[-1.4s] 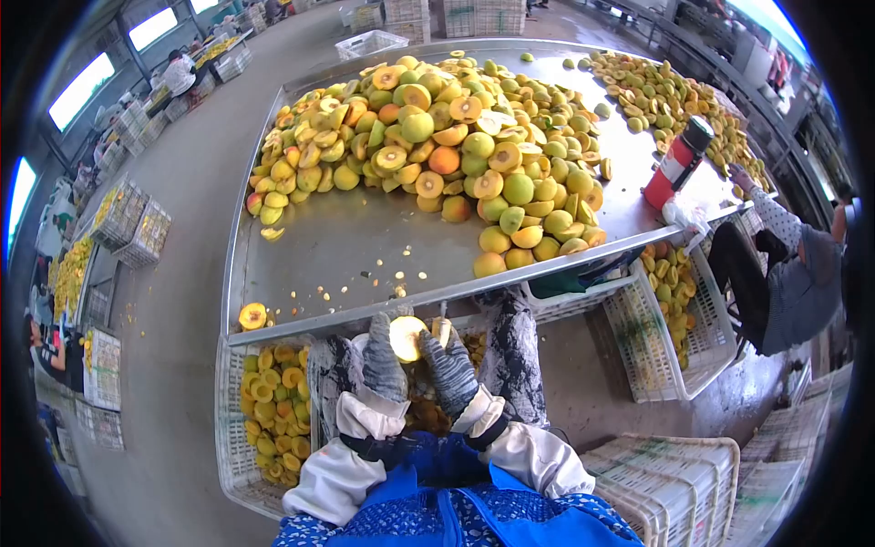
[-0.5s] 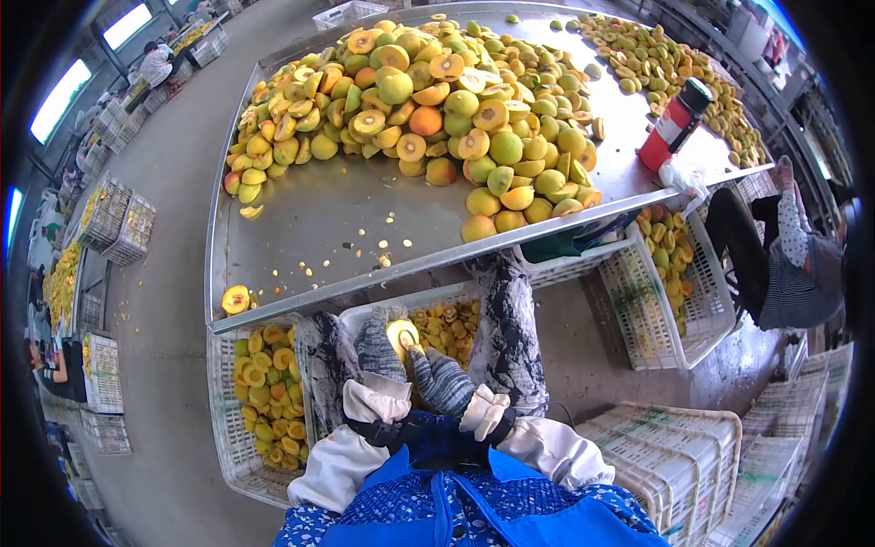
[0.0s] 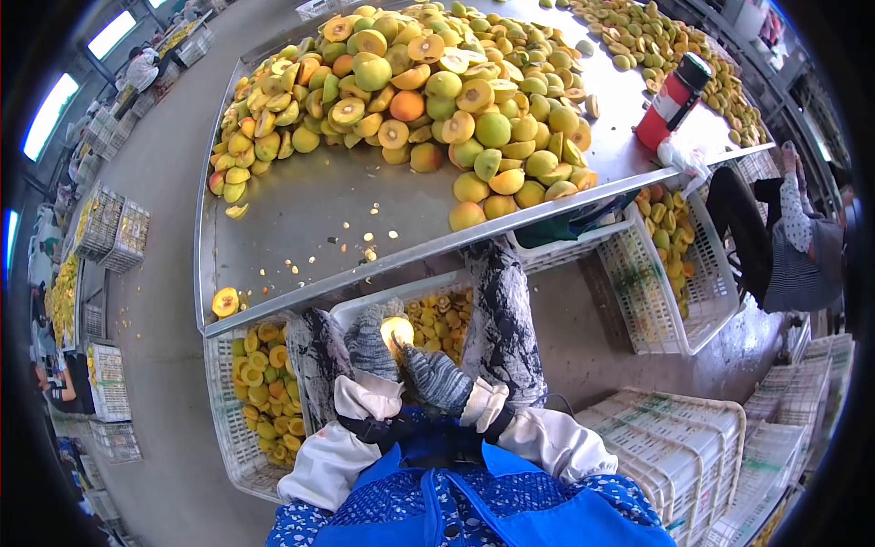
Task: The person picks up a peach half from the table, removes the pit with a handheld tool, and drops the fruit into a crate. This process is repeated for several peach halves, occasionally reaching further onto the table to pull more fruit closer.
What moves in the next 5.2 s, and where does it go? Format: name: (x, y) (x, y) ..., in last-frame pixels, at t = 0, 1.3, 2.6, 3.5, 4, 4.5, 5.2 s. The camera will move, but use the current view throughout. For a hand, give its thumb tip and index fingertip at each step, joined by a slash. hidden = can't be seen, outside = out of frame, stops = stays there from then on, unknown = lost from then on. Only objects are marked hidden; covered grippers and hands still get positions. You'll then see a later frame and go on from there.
pitting tool with wooden handle: (402, 347) (373, 407) hidden (376, 321) (384, 330) (393, 337) (391, 350)
yellow peach half: (396, 332) (361, 386) hidden hidden hidden hidden hidden
yellow peach half: hidden hidden (357, 181) (358, 308) (370, 316) (383, 324) (388, 348)
left hand: (389, 336)/(384, 317) (334, 364)/(348, 348) (367, 176)/(364, 168) (330, 293)/(355, 293) (351, 305)/(363, 296) (366, 318)/(377, 315) (369, 366)/(390, 371)
right hand: (406, 386)/(400, 339) (394, 427)/(379, 415) (408, 348)/(400, 351) (374, 333)/(376, 324) (389, 347)/(378, 337) (392, 352)/(392, 350) (395, 373)/(383, 349)

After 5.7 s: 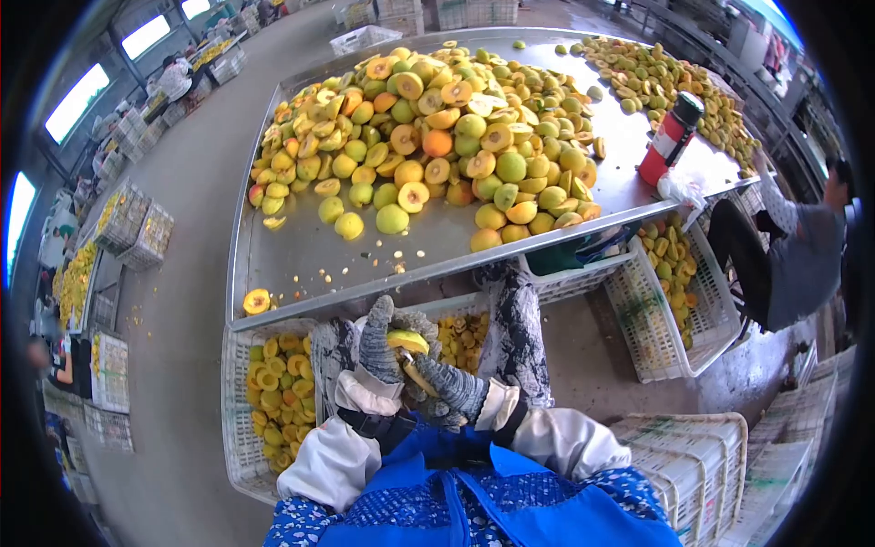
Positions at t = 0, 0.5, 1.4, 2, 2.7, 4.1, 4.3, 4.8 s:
pitting tool with wooden handle: (414, 373) (418, 383) (395, 318) (400, 335) (409, 353) (412, 346) (398, 329) (393, 329)
yellow peach half: (407, 342) (264, 337) hidden hidden hidden hidden hidden hidden
yellow-green peach half: (349, 226) (349, 226) (359, 297) (388, 314) (406, 325) hidden hidden hidden
yellow-green peach half: (331, 209) (331, 209) (331, 209) (331, 209) (331, 209) (336, 211) (345, 271) (379, 320)
left hand: (390, 306)/(420, 323) (275, 336)/(258, 323) (328, 274)/(357, 275) (398, 333)/(384, 309) (382, 327)/(403, 320) (329, 201)/(338, 199) (323, 249)/(354, 254) (377, 318)/(369, 307)
right hand: (427, 358)/(405, 374) (424, 402)/(418, 388) (398, 320)/(392, 323) (400, 361)/(398, 340) (412, 379)/(405, 351) (418, 368)/(416, 352) (407, 336)/(397, 337) (395, 343)/(393, 338)

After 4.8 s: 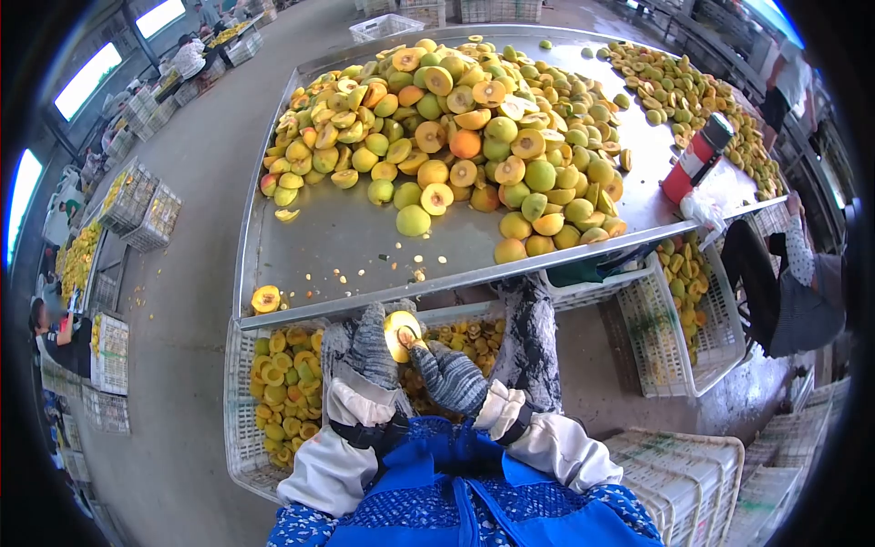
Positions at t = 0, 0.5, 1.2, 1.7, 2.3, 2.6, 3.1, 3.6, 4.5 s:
pitting tool with wooden handle: (414, 343) (431, 370) (427, 387) (427, 381) (420, 359) (430, 368) (447, 363) (446, 362) (450, 354)
yellow-green peach half: (401, 334) (426, 363) (419, 354) hidden hidden hidden hidden hidden hidden
large green peach half: (413, 220) (413, 220) (413, 220) (413, 220) (398, 283) (400, 329) (418, 344) (435, 348) (450, 336)
left hand: (398, 330)/(389, 318) (416, 355)/(420, 343) (401, 333)/(408, 322) (366, 249)/(344, 227) (368, 254)/(407, 259) (394, 323)/(399, 309) (412, 329)/(423, 323) (429, 346)/(422, 324) (445, 333)/(447, 333)
right hand: (417, 359)/(413, 352) (435, 392)/(427, 381) (434, 369)/(413, 383) (427, 374)/(424, 401) (438, 397)/(425, 388) (436, 391)/(419, 373) (457, 343)/(429, 357) (444, 372)/(440, 367) (449, 373)/(441, 367)

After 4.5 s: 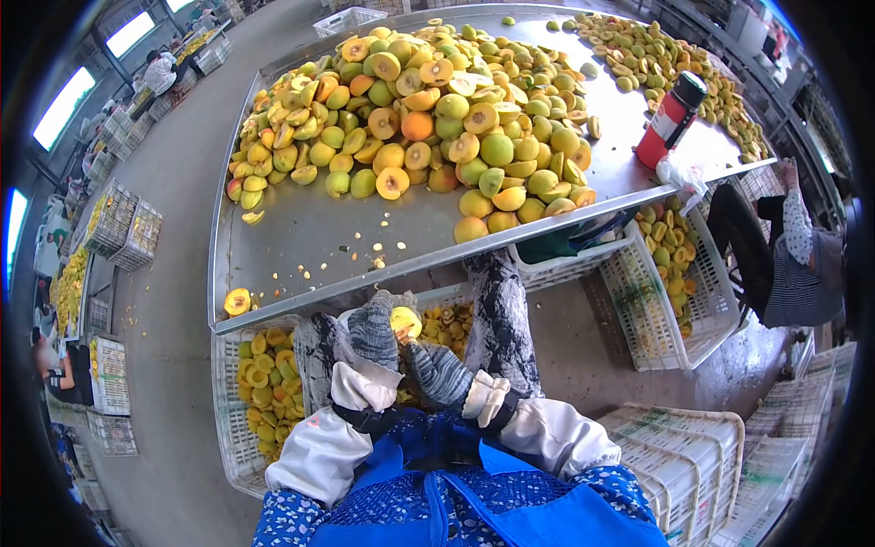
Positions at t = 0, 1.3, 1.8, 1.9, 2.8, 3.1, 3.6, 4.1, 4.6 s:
pitting tool with wooden handle: (407, 342) (389, 394) (409, 343) (431, 327) (390, 335) (401, 347) (405, 349) (398, 367) (393, 398)
orange-yellow peach half: (392, 182) (392, 182) (415, 194) (356, 215) (373, 321) (393, 330) (401, 334) (394, 343) hidden
left hand: (394, 320)/(399, 320) (281, 277)/(265, 262) (419, 190)/(412, 173) (352, 205)/(368, 207) (359, 307)/(364, 303) (353, 305)/(381, 313) (365, 331)/(378, 334) (362, 301)/(387, 310) (271, 353)/(256, 353)
right hand: (407, 361)/(400, 356) (396, 409)/(382, 403) (427, 354)/(416, 341) (428, 327)/(411, 337) (388, 343)/(391, 349) (403, 361)/(394, 353) (404, 357)/(408, 359) (405, 367)/(386, 376) (402, 378)/(385, 397)

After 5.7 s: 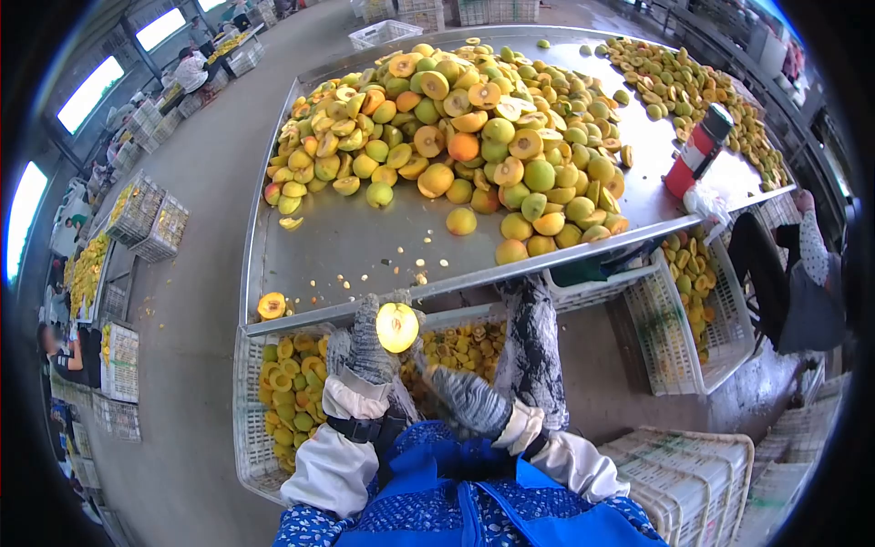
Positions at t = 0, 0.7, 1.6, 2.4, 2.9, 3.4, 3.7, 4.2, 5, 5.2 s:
pitting tool with wooden handle: (425, 371) (442, 354) (441, 383) (423, 394) (442, 335) (422, 337) (431, 352) (440, 390) (436, 375) (457, 362)
green peach half: (396, 327) (438, 345) (441, 370) hidden hidden hidden hidden hidden hidden hidden
small green peach half: (379, 194) (379, 194) (379, 194) (379, 194) (387, 219) (408, 322) (424, 337) (426, 357) hidden hidden
yellow-orange peach half: (461, 220) (461, 220) (461, 220) (461, 220) (461, 220) (461, 220) (461, 220) (461, 220) (466, 221) (465, 259)
left hand: (370, 300)/(400, 299) (452, 346)/(438, 334) (416, 369)/(417, 340) (336, 234)/(316, 217) (377, 196)/(394, 202) (406, 323)/(391, 305) (428, 358)/(389, 336) (396, 320)/(428, 328) (479, 224)/(467, 195) (465, 220)/(459, 212)
right hand: (436, 391)/(423, 381) (443, 368)/(437, 359) (450, 377)/(430, 383) (431, 397)/(425, 414) (447, 354)/(438, 347) (427, 347)/(417, 340) (430, 389)/(424, 353) (448, 385)/(434, 405) (443, 386)/(435, 382) (463, 375)/(452, 377)

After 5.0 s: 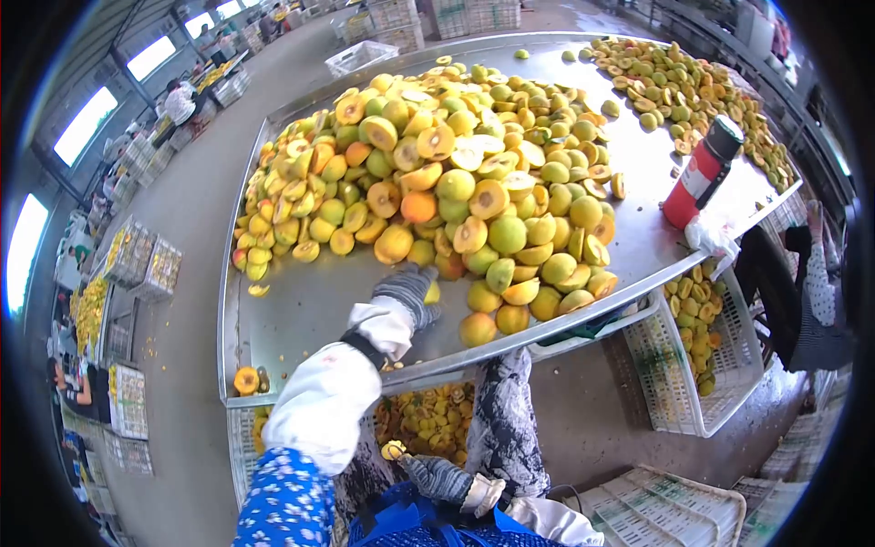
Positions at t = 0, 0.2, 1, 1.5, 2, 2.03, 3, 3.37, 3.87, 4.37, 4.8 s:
pitting tool with wooden handle: (401, 457) (414, 452) (378, 484) (389, 451) (395, 453) (395, 454) (390, 455) (397, 465) (398, 454) (403, 472) (390, 490)
yellow-orange peach half: (428, 291) (427, 336) (356, 437) (375, 439) (384, 444) (384, 445) (383, 448) (388, 464) (394, 432) (402, 457) (373, 479)
left hand: (435, 304)/(422, 269) (415, 305)/(412, 291) (341, 453)/(330, 437) (346, 433)/(363, 429) (373, 459)/(380, 447) (375, 461)/(381, 449) (373, 474)/(373, 456) (381, 479)/(385, 457) (367, 431)/(381, 429) (367, 467)/(373, 452) (356, 495)/(355, 464)
right hand: (406, 469)/(400, 461) (420, 466)/(409, 467) (383, 488)/(380, 477) (388, 461)/(394, 456) (396, 472)/(388, 451) (396, 472)/(388, 451) (392, 473)/(383, 448) (405, 484)/(390, 461) (397, 469)/(393, 453) (405, 491)/(393, 476) (393, 489)/(380, 491)

